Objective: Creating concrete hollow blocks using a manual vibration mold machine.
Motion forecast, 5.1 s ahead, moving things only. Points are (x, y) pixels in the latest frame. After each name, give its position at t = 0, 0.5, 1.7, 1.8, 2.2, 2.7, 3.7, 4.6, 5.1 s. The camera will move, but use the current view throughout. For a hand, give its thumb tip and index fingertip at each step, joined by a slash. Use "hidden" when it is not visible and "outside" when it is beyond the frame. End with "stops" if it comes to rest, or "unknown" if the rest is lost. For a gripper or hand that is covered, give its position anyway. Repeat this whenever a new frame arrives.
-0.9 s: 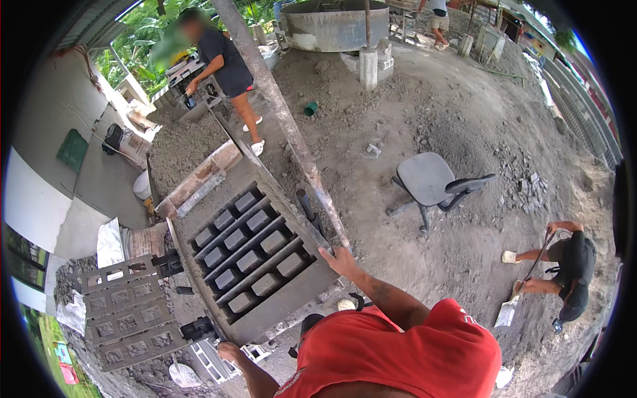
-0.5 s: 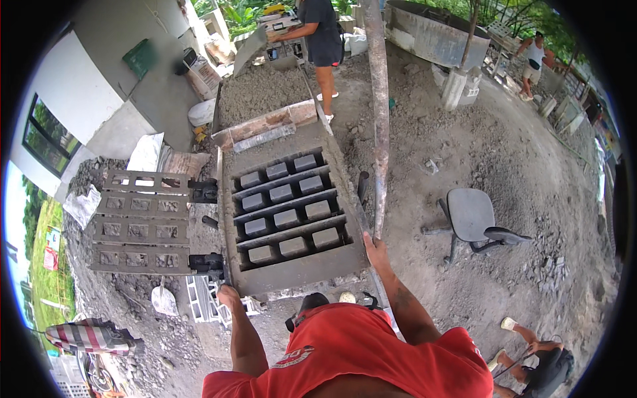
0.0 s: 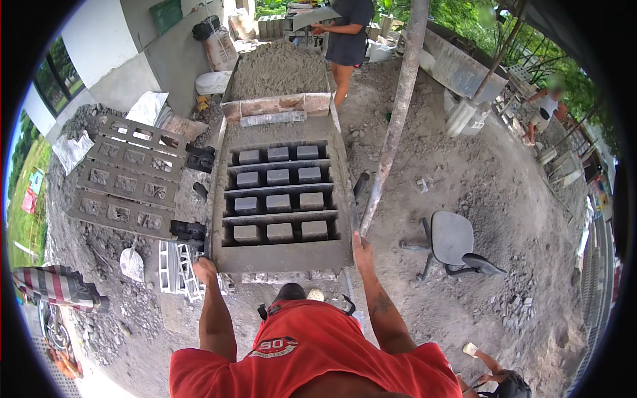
left hand: (202, 256)/(204, 262) (201, 255)/(203, 259) (204, 244)/(205, 246) (209, 239)/(209, 241) (213, 235)/(212, 236) (196, 253)/(197, 257) (198, 257)/(200, 261) stops
right hand: (356, 234)/(357, 240) (357, 234)/(358, 240) (352, 227)/(345, 240) (351, 226)/(345, 239) (349, 227)/(344, 237) (353, 232)/(349, 244) (356, 232)/(351, 242) stops

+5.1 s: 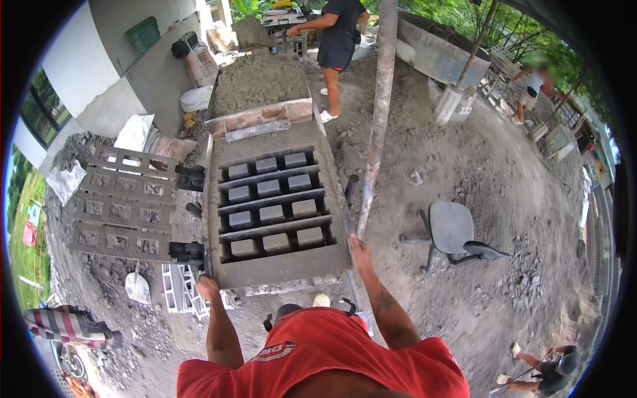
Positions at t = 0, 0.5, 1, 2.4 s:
left hand: (202, 275)/(205, 279) (204, 276)/(205, 276) (205, 276)/(207, 279) (278, 126)/(274, 124)
right hand: (354, 236)/(351, 243) (355, 236)/(352, 242) (356, 238)/(354, 243) (357, 248)/(365, 250)

